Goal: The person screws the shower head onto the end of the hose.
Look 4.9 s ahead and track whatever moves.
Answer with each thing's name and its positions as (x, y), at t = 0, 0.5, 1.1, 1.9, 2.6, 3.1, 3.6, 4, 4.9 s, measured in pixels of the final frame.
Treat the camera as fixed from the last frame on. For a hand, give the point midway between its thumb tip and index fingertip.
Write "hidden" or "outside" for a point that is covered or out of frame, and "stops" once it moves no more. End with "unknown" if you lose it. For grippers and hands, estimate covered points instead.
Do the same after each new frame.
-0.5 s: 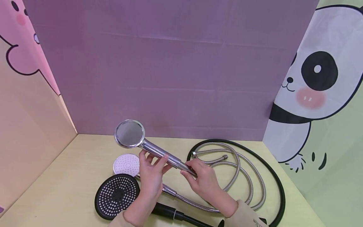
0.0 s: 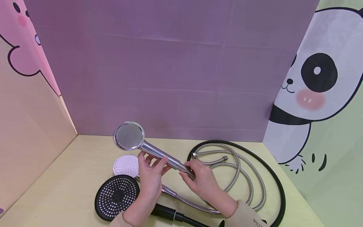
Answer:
chrome shower head: (145, 146) (147, 147) (148, 146) (154, 138) (158, 137) (157, 140) (156, 146) (156, 150) (157, 155)
silver metal hose: (238, 163) (239, 164) (238, 164) (239, 164) (243, 164) (245, 164) stops
left hand: (155, 151) (156, 151) (157, 150) (157, 149) (149, 156) (141, 159) (134, 165) (133, 167) (132, 167)
right hand: (178, 168) (173, 164) (172, 162) (178, 153) (178, 150) (175, 151) (173, 155) (172, 156) (173, 158)

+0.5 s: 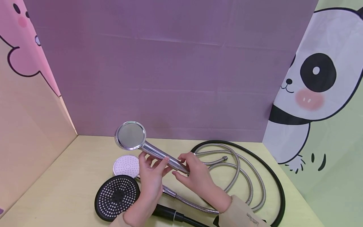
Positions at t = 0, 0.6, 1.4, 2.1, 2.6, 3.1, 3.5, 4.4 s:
chrome shower head: (146, 147) (147, 147) (154, 138) (158, 137) (157, 141) (155, 146) (156, 150) (157, 155)
silver metal hose: (238, 164) (238, 163) (239, 163) (242, 164) (244, 164) stops
left hand: (156, 151) (157, 150) (157, 149) (149, 156) (141, 159) (134, 165) (133, 168) (131, 167)
right hand: (172, 164) (172, 162) (177, 154) (178, 150) (175, 152) (173, 155) (172, 156) (173, 158)

